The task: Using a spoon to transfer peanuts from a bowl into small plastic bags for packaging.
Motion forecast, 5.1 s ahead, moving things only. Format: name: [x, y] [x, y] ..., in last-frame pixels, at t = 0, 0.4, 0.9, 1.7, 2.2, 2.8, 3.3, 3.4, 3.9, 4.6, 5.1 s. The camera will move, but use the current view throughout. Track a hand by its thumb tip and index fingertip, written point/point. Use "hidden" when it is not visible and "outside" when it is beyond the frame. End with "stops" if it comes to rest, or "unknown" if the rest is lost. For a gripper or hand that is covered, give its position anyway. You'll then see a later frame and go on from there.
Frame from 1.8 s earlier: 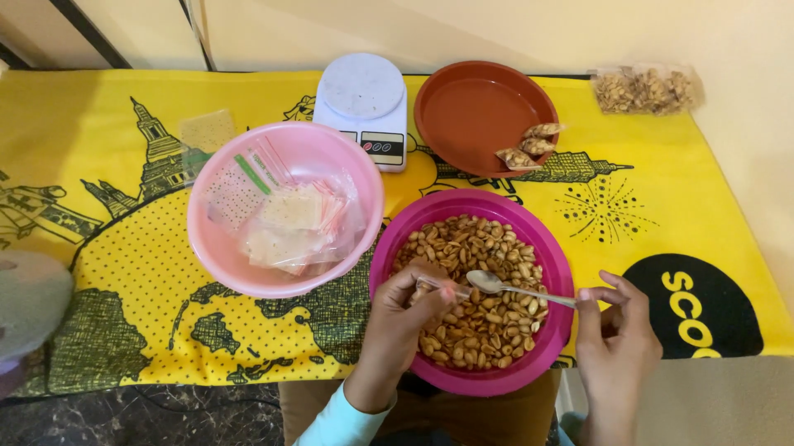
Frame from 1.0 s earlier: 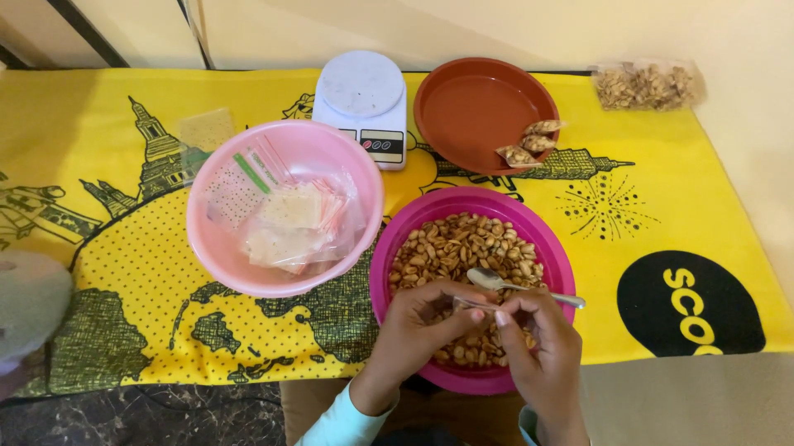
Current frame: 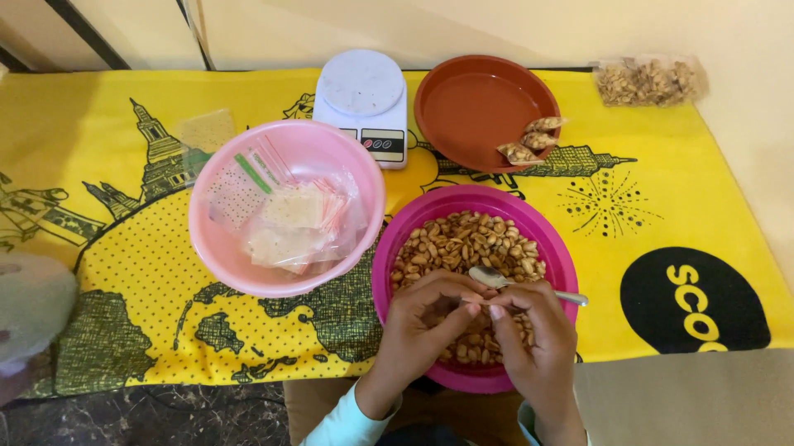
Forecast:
metal spoon: [527, 286] [527, 286] [527, 286] [527, 286] [527, 286] [527, 286] [527, 286] [527, 286] [527, 286] [536, 279] [545, 286]
small clear peanut bag: [479, 307] [480, 310] [477, 307] [485, 325] [500, 320] [579, 171] [522, 127] [518, 128] [530, 126] stops
left hand: [478, 305]/[483, 299] [478, 309]/[480, 301] [473, 302]/[475, 296] [484, 319]/[479, 312] [480, 314]/[458, 288] [472, 310]/[467, 317] [443, 291]/[449, 279] [444, 292]/[451, 287] [276, 218]/[308, 188] [305, 219]/[316, 196] [327, 216]/[332, 182]
right hand: [494, 307]/[493, 300] [486, 313]/[487, 304] [487, 312]/[488, 302] [491, 319]/[500, 319] [490, 323]/[517, 325] [617, 186]/[617, 164] [535, 132]/[522, 126] [542, 133]/[524, 131] [570, 257]/[557, 244] [555, 297]/[557, 286] [552, 296]/[564, 293]

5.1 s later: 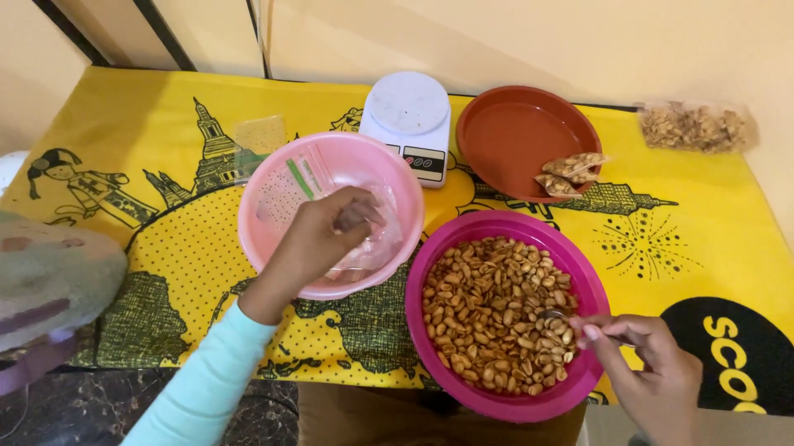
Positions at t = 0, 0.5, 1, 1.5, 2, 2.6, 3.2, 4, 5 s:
metal spoon: [583, 326] [541, 338] [533, 333] [524, 333] [527, 327] [543, 343] [560, 356] [597, 372] [575, 374]
small clear peanut bag: [362, 216] [504, 328] [516, 299] [514, 312] [502, 332] [517, 338] [510, 347] [510, 354] [513, 361]
left hand: [370, 230]/[379, 198] [510, 330]/[512, 328] [519, 327]/[494, 324] [506, 334]/[512, 323] [502, 337]/[494, 307] [535, 350]/[532, 322] [536, 366]/[523, 315] [536, 365]/[525, 328] [538, 374]/[533, 342]
right hand: [589, 337]/[603, 335] [537, 335]/[523, 316] [530, 339]/[530, 334] [519, 343]/[518, 335] [525, 336]/[535, 335] [539, 346]/[541, 345] [567, 361]/[564, 349] [667, 408]/[670, 364] [621, 383]/[601, 367]

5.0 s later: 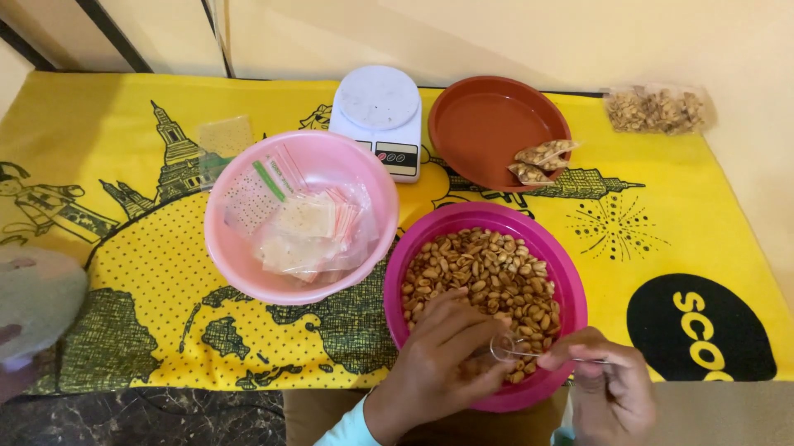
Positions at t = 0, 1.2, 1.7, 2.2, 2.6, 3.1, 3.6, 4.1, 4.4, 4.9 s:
metal spoon: [548, 358] [520, 309] [547, 306] [543, 322] [519, 328] [523, 313] [504, 315] [522, 318] [574, 322] [521, 328]
small clear peanut bag: [488, 351] [436, 303] [447, 304] [471, 315] [466, 318] [436, 296] [443, 301] [447, 306] [454, 309] [462, 317]
left hand: [512, 361]/[506, 330] [454, 303]/[441, 272] [468, 308]/[453, 270] [486, 321]/[475, 284] [486, 324]/[472, 282] [454, 302]/[435, 258] [464, 308]/[445, 263] [469, 317]/[447, 265] [476, 317]/[455, 271] [478, 321]/[463, 276]
right hand: [592, 363]/[573, 349] [543, 308]/[529, 291] [597, 307]/[590, 294] [593, 329]/[596, 316] [567, 355]/[548, 331] [557, 315]/[546, 299] [526, 316]/[512, 301] [566, 310]/[553, 292] [639, 325]/[638, 300] [558, 349]/[568, 307]

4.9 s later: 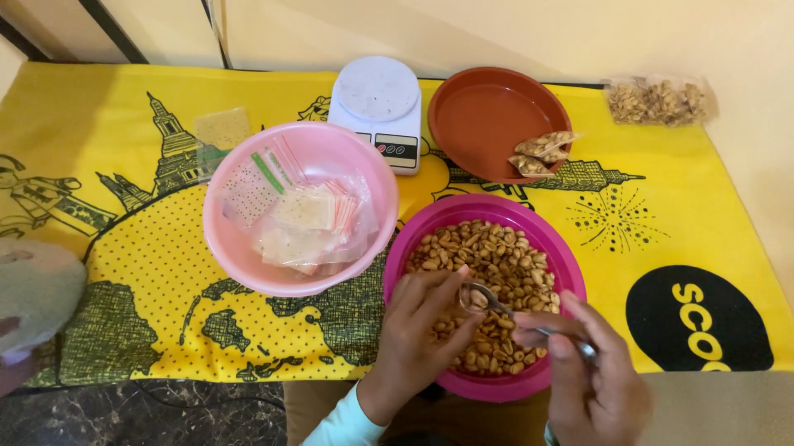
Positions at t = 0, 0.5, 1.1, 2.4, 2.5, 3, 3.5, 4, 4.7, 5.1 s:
metal spoon: [521, 320] [515, 323] [528, 315] [575, 326] [575, 326] [573, 327] [568, 329] [561, 329] [553, 339] [572, 330]
small clear peanut bag: [462, 308] [461, 316] [482, 330] [507, 313] [507, 313] [501, 312] [506, 317] [503, 319] [501, 337] [491, 338]
left hand: [478, 313]/[463, 268] [482, 321]/[468, 274] [500, 361]/[480, 288] [478, 320]/[479, 285] [480, 325]/[484, 297] [477, 320]/[476, 313] [483, 325]/[478, 320] [480, 325]/[480, 310] [466, 322]/[479, 328] [477, 331]/[470, 342]
right hand: [559, 340]/[568, 298] [558, 342]/[543, 306] [578, 316]/[560, 308] [672, 375]/[647, 348] [668, 372]/[647, 348] [666, 367]/[640, 348] [661, 375]/[641, 354] [650, 368]/[629, 348] [653, 367]/[629, 349] [676, 358]/[660, 347]

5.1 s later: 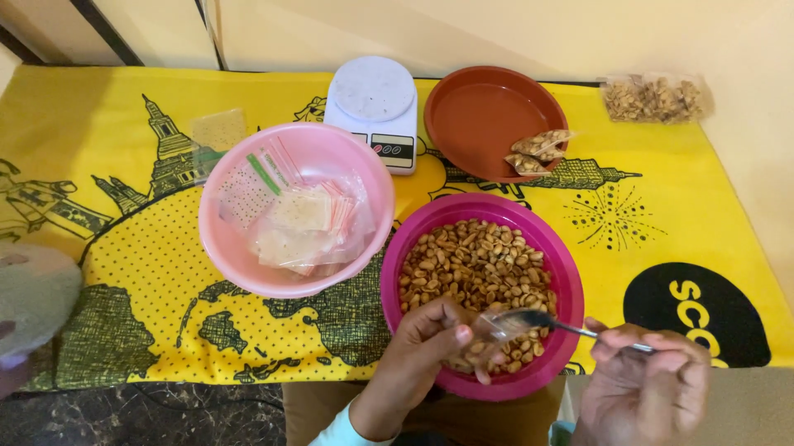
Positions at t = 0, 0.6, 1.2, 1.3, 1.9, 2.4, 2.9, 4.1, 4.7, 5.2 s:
metal spoon: [568, 328] [524, 323] [534, 328] [543, 327] [576, 299] [557, 314] [510, 285] [580, 285] [545, 298] [526, 316]
small clear peanut bag: [486, 337] [450, 291] [441, 290] [441, 290] [473, 321] [474, 331] [414, 300] [469, 316] [467, 317] [470, 323]
left hand: [473, 330]/[465, 341] [439, 297]/[437, 287] [429, 293]/[444, 263] [429, 292]/[446, 263] [466, 309]/[481, 296] [456, 304]/[493, 319] [385, 284]/[424, 274] [461, 294]/[494, 298] [455, 285]/[501, 291] [456, 288]/[498, 296]
right hand: [671, 355]/[655, 344] [549, 334]/[542, 313] [587, 320]/[574, 301] [595, 319]/[584, 301] [654, 293]/[646, 268] [644, 341]/[632, 304] [536, 284]/[520, 268] [643, 277]/[634, 259] [610, 313]/[594, 289] [592, 326]/[568, 301]

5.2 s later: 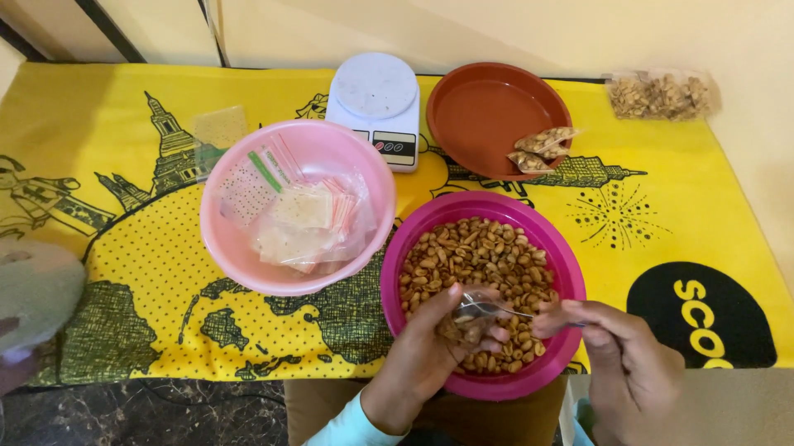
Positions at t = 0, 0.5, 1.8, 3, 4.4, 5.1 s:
metal spoon: [527, 315] [545, 314] [531, 334] [521, 292] [528, 304] [570, 280]
small clear peanut bag: [470, 321] [470, 322] [491, 337] [441, 307] [459, 318] [460, 311]
left hand: [456, 286]/[500, 294] [461, 289]/[501, 297] [481, 314]/[509, 312] [419, 290]/[456, 284] [445, 283]/[486, 290] [440, 284]/[478, 289]
right hand: [593, 325]/[570, 299] [633, 327]/[608, 304] [552, 330]/[537, 299] [552, 278]/[544, 256] [589, 319]/[577, 282] [663, 315]/[666, 278]

